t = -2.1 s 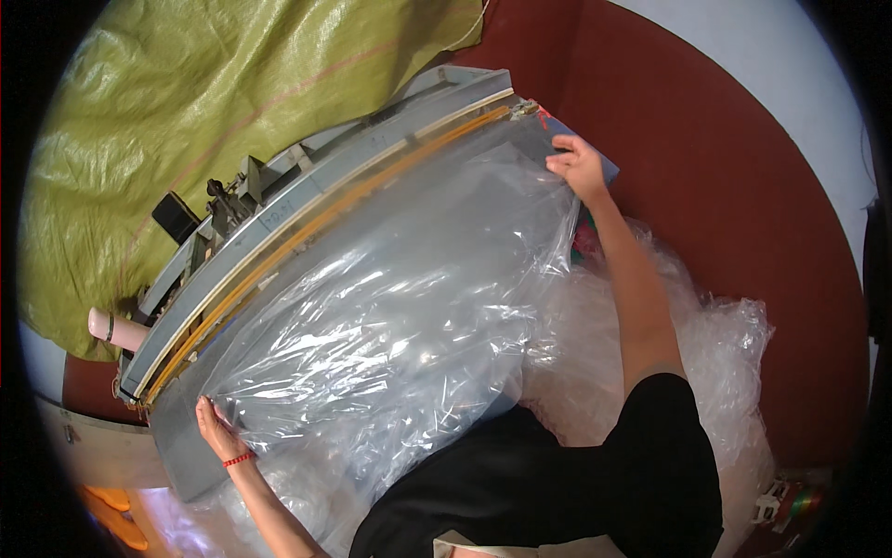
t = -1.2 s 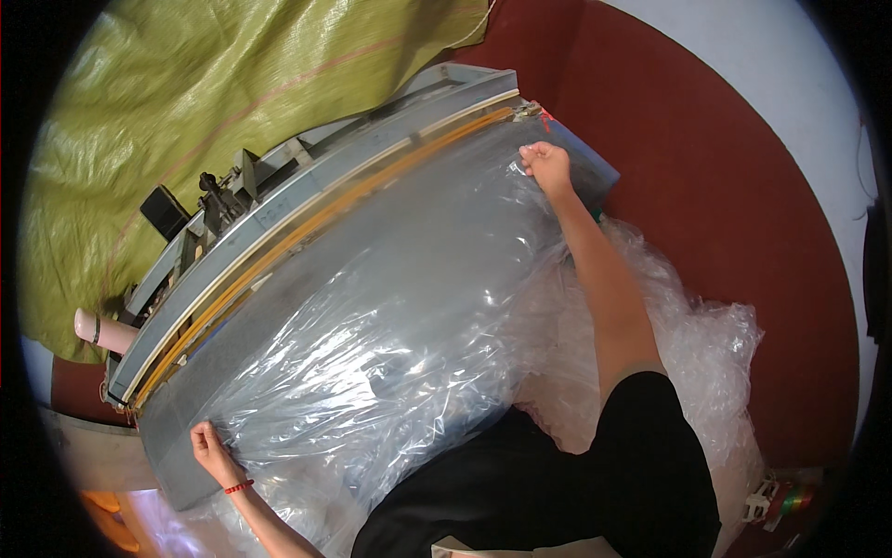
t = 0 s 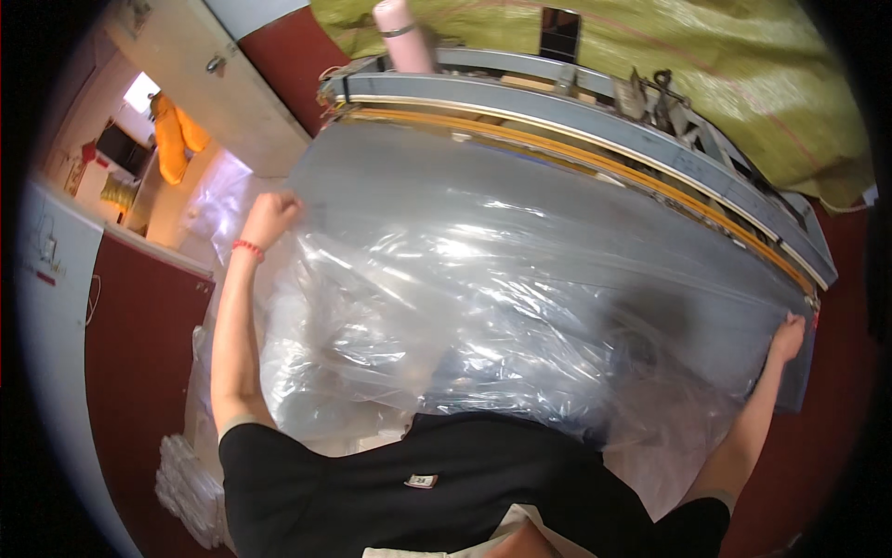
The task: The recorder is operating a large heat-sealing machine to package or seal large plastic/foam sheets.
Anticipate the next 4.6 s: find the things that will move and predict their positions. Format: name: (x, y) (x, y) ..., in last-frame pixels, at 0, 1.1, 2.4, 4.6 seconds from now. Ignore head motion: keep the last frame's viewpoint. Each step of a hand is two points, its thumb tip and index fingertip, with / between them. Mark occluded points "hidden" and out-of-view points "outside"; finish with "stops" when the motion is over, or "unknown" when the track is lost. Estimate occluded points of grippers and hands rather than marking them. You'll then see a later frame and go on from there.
large clear plastic sheet: (495, 314) (500, 307) (598, 275) (517, 301)
left hand: (293, 210)/(297, 209) (363, 182)/(358, 180) (379, 112)/(379, 120) (274, 176)/(275, 169)
right hand: (794, 314)/(794, 320) (806, 331)/(806, 336) (803, 283)/(802, 286) (815, 378)/(811, 387)

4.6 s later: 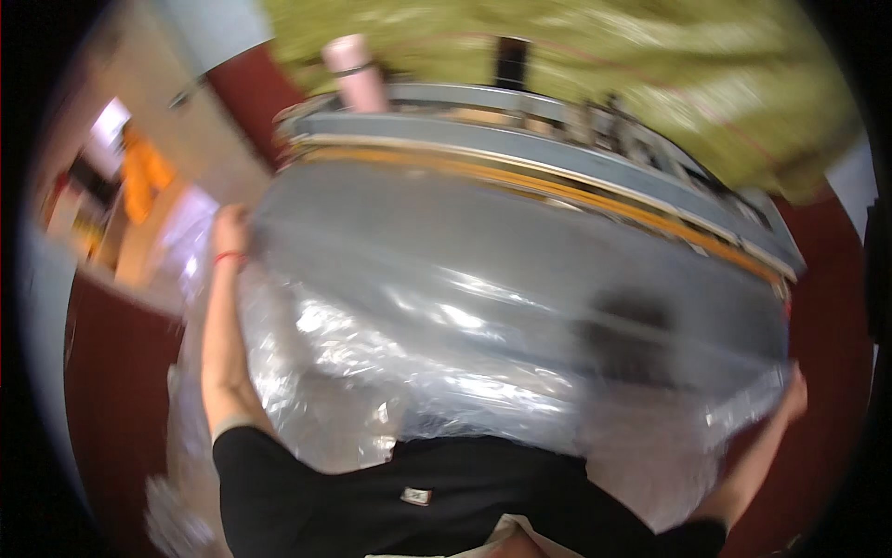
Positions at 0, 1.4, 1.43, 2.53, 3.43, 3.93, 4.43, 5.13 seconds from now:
large clear plastic sheet: (481, 335) (672, 392) (677, 392) (501, 344) (521, 367) (557, 308) (561, 304) (514, 312)
left hand: (236, 222)/(236, 215) (731, 383)/(731, 386) (709, 400)/(710, 402) (368, 258)/(358, 253) (377, 238)/(371, 234) (331, 158)/(329, 166) (329, 156)/(330, 161) (331, 216)/(331, 213)
right hand: (793, 360)/(791, 369) (783, 336)/(780, 338) (783, 337)/(781, 339) (789, 340)/(788, 341) (802, 374)/(802, 371) (768, 270)/(765, 274) (772, 273)/(770, 277) (761, 240)/(769, 226)

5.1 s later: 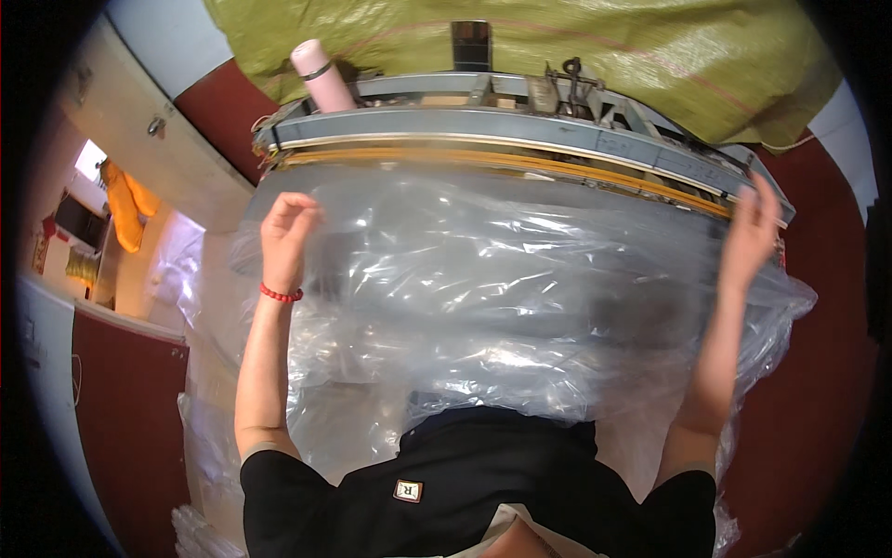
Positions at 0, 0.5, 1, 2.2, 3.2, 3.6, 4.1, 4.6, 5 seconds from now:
large clear plastic sheet: (502, 286) (477, 330) (513, 380) (603, 308) (602, 330) (501, 305) (507, 314) (511, 323) (508, 325)
left hand: (312, 210)/(312, 208) (317, 316)/(320, 315) (403, 389)/(407, 378) (317, 177)/(297, 168) (440, 301)/(458, 237) (349, 268)/(339, 217) (379, 279)/(365, 256) (371, 258)/(363, 238) (356, 234)/(349, 225)
right hand: (748, 190)/(755, 175) (484, 225)/(488, 227) (810, 335)/(807, 334) (784, 302)/(786, 310) (783, 296)/(787, 302) (784, 294)/(787, 301) (785, 291)/(787, 300) (794, 300)/(795, 302) (814, 326)/(811, 323)

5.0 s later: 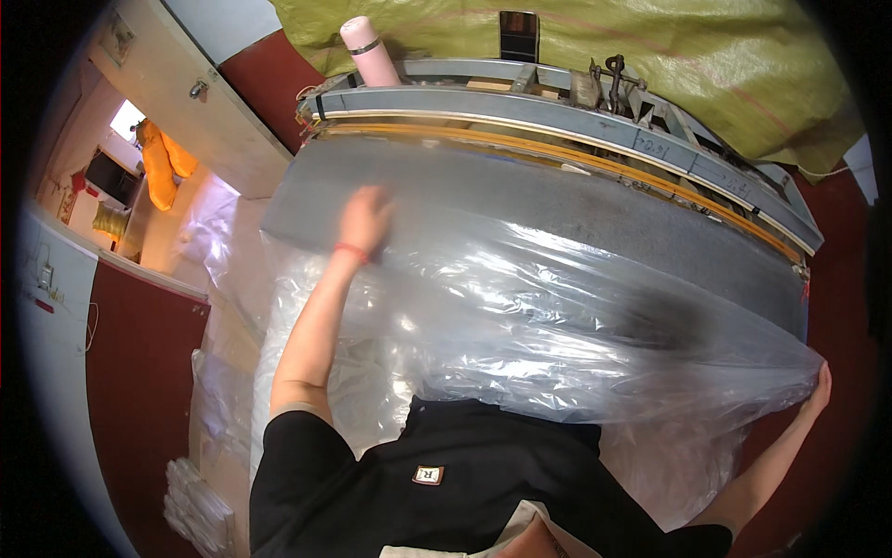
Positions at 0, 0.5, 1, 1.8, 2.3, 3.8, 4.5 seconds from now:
large clear plastic sheet: (530, 314) (579, 274) (586, 265) (575, 305) (540, 317) (652, 324) (639, 313)
left hand: (391, 206)/(385, 197) (344, 140)/(345, 146) (349, 131)/(349, 139) (472, 166)/(475, 173) (507, 218)/(499, 210) (610, 195)/(607, 198) (726, 401)/(733, 401)
right hand: (826, 364)/(824, 361) (793, 263)/(790, 267) (794, 258)/(795, 262) (836, 380)/(840, 383) (545, 227)/(538, 202) (804, 318)/(798, 323) (802, 312)/(796, 317)

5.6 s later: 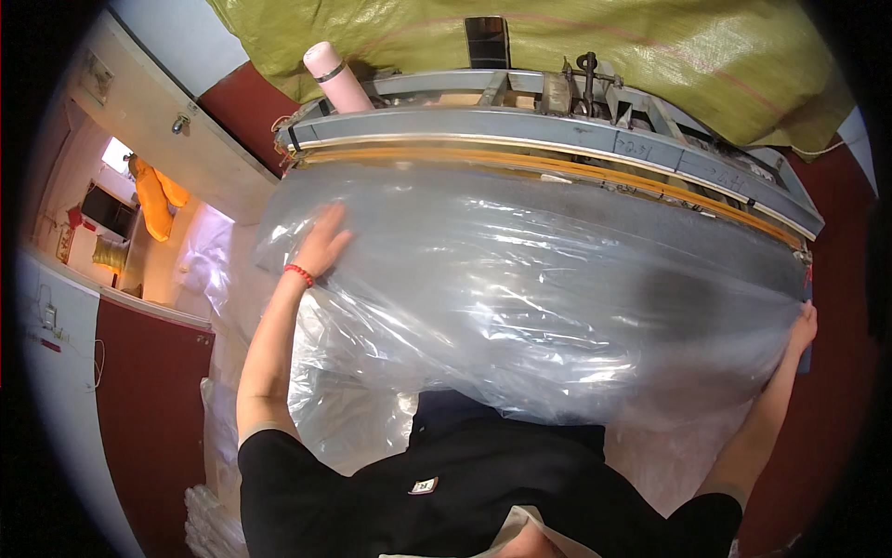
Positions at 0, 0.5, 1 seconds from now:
large clear plastic sheet: (516, 300) (533, 310) (567, 298)
left hand: (347, 237)/(342, 207) (407, 192)/(400, 185) (344, 162)/(347, 169)
right hand: (809, 300)/(804, 304) (837, 338)/(833, 332) (828, 276)/(826, 270)

